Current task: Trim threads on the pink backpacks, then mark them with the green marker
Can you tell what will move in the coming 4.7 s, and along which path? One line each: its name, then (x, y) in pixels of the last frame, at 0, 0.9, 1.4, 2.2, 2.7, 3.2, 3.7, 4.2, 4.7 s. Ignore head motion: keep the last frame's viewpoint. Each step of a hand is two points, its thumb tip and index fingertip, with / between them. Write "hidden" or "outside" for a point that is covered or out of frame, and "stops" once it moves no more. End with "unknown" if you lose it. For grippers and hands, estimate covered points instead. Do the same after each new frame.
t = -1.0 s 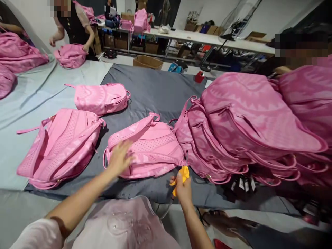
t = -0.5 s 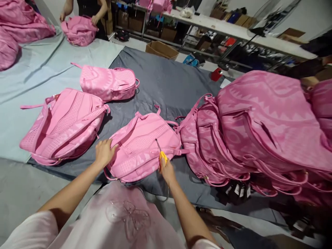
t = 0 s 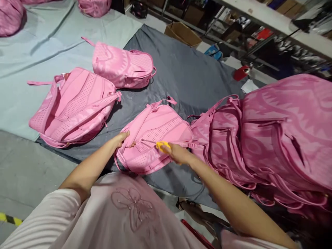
orange air blow gun: (163, 147) (195, 159) (196, 167) (150, 185) (156, 181) (158, 184) (152, 202) (134, 187) (147, 192)
pink patterned backpack: (153, 138) (153, 139) (156, 138) (159, 137) (158, 137) (159, 136) (162, 134) (161, 136) (180, 133)
left hand: (130, 130)/(135, 139) (155, 161)/(154, 152) (158, 162)/(159, 151) (135, 133)/(139, 138) (133, 128)/(141, 138) (131, 125)/(143, 136) (136, 126)/(146, 137) (141, 166)/(152, 152) (164, 146)/(166, 140)
right hand: (167, 136)/(170, 141) (194, 153)/(199, 160) (200, 162)/(204, 167) (147, 189)/(149, 193) (152, 181)/(153, 186) (156, 183)/(155, 187) (150, 201)/(148, 204) (134, 190)/(135, 195) (142, 193)/(141, 190)

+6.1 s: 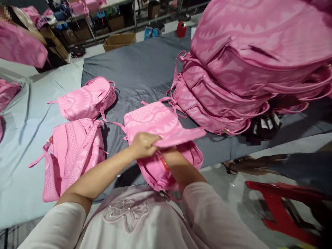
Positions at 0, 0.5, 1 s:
pink patterned backpack: (161, 142) (143, 138) (139, 141)
left hand: (153, 147)/(160, 145) (144, 136)/(140, 141) (141, 131)/(138, 137)

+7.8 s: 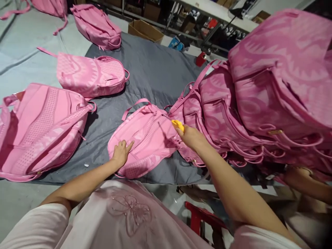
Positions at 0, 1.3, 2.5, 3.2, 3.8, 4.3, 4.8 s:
orange air blow gun: (178, 126) (159, 196) (149, 185) (149, 204) (130, 204) (130, 199) (129, 201)
pink patterned backpack: (144, 140) (147, 139) (146, 137) (146, 137) (147, 136) (149, 135) (149, 134)
left hand: (126, 150)/(133, 141) (119, 136)/(121, 137) (120, 131)/(130, 139) (122, 134)/(134, 143) (129, 169)/(141, 163) (126, 169)/(135, 167) (117, 177)/(125, 167)
right hand: (167, 134)/(173, 138) (160, 200)/(161, 203) (147, 188)/(148, 190) (144, 206)/(143, 208) (126, 207)/(127, 210) stops

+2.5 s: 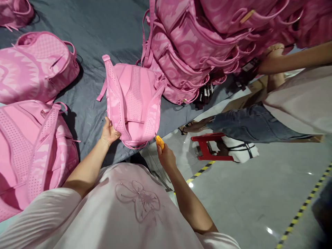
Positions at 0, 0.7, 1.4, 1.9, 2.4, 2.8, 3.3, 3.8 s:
orange air blow gun: (160, 142) (167, 156) (153, 165) (151, 162) (151, 164) (154, 159) (156, 167) (160, 149)
pink patterned backpack: (134, 105) (133, 105) (134, 104) (135, 102) (135, 102) (136, 103) (138, 102) (120, 121)
left hand: (106, 116)/(120, 117) (110, 117)/(126, 119) (136, 142)/(143, 131) (134, 143)/(140, 137) (130, 154)/(132, 143) (140, 154)/(145, 147) (133, 121)/(134, 106) (146, 159)/(147, 152)
right hand: (159, 145)/(161, 147) (164, 159)/(164, 161) (151, 169)/(153, 171) (150, 167)/(153, 169) (150, 168)/(153, 170) (152, 164)/(155, 166) (154, 170)/(152, 166) (160, 152)/(159, 151)

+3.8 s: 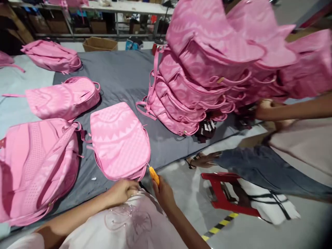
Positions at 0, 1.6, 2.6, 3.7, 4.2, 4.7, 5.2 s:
orange air blow gun: (154, 176) (137, 178) (131, 162) (152, 145) (157, 155) (148, 155) (140, 155)
pink patterned backpack: (120, 142) (126, 149) (123, 146) (128, 139) (127, 139) (135, 126) (142, 115)
pink patterned backpack: (37, 169) (37, 169) (37, 169) (37, 169) (37, 169) (37, 169) (43, 160)
left hand: (137, 184)/(140, 176) (115, 133)/(116, 133) (109, 127)/(107, 133) (112, 129)/(118, 126) (120, 149)/(126, 142) unknown
right hand: (153, 179)/(153, 179) (137, 164)/(142, 163) (132, 151)/(131, 163) (149, 146)/(155, 150) (155, 151)/(158, 162) unknown

